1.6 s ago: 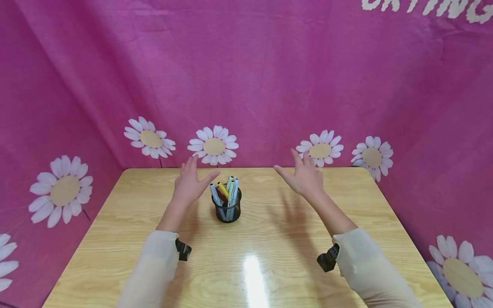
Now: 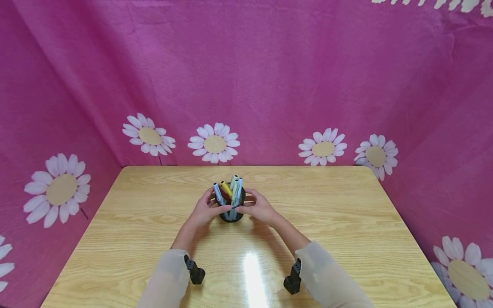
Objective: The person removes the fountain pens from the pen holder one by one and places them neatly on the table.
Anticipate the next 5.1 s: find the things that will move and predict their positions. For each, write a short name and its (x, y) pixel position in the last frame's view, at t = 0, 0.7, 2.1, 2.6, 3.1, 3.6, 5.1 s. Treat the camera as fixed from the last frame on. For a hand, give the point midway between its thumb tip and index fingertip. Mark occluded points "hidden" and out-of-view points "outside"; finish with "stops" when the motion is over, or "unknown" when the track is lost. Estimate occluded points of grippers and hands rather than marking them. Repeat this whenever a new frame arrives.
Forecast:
black mesh pen holder: (231, 207) (246, 208) (253, 209) stops
pale green fountain pen: (234, 196) (250, 198) (257, 199) stops
light blue fountain pen: (238, 195) (254, 196) (261, 197) stops
left hand: (227, 193) (244, 194) (251, 194) stops
right hand: (243, 196) (258, 198) (267, 184) (262, 184) stops

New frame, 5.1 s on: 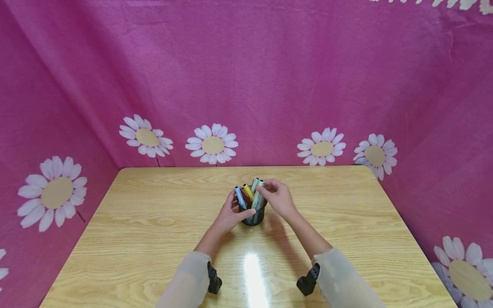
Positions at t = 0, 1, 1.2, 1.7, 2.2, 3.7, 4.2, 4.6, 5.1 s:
pale green fountain pen: (257, 199) (269, 182) (271, 182) (279, 186) (283, 192) (279, 210) (279, 212) (281, 214) (282, 216)
right hand: (261, 185) (278, 165) (281, 163) (285, 164) (287, 171) (281, 187) (281, 190) (282, 194) (283, 196)

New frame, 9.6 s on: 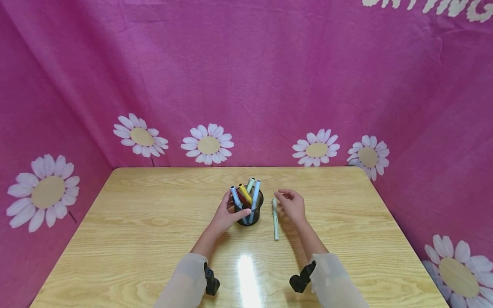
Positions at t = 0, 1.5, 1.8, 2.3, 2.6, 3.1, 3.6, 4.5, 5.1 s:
light blue fountain pen: (255, 198) (255, 198) (255, 198) (255, 199) (256, 199) (259, 195) (260, 189) (267, 183) (273, 184)
right hand: (278, 190) (260, 180) (258, 181) (258, 185) (258, 184) (261, 179) (263, 172) (272, 163) (277, 162)

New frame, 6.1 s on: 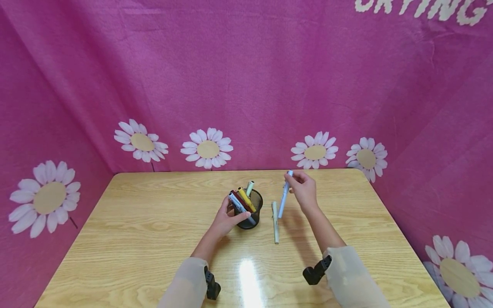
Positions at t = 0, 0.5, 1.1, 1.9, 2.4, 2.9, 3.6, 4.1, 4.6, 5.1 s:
light blue fountain pen: (285, 195) (289, 200) (291, 205) (292, 213) (291, 214) (290, 216) (287, 217) (285, 219) stops
right hand: (287, 173) (291, 178) (293, 183) (293, 188) (292, 191) (290, 194) (288, 195) (285, 196) stops

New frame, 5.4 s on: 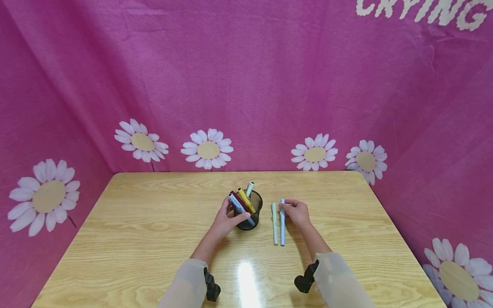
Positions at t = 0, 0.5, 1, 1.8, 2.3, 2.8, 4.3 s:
right hand: (283, 201) (282, 202) (281, 203) (282, 203) (280, 196) (270, 192) (244, 191)

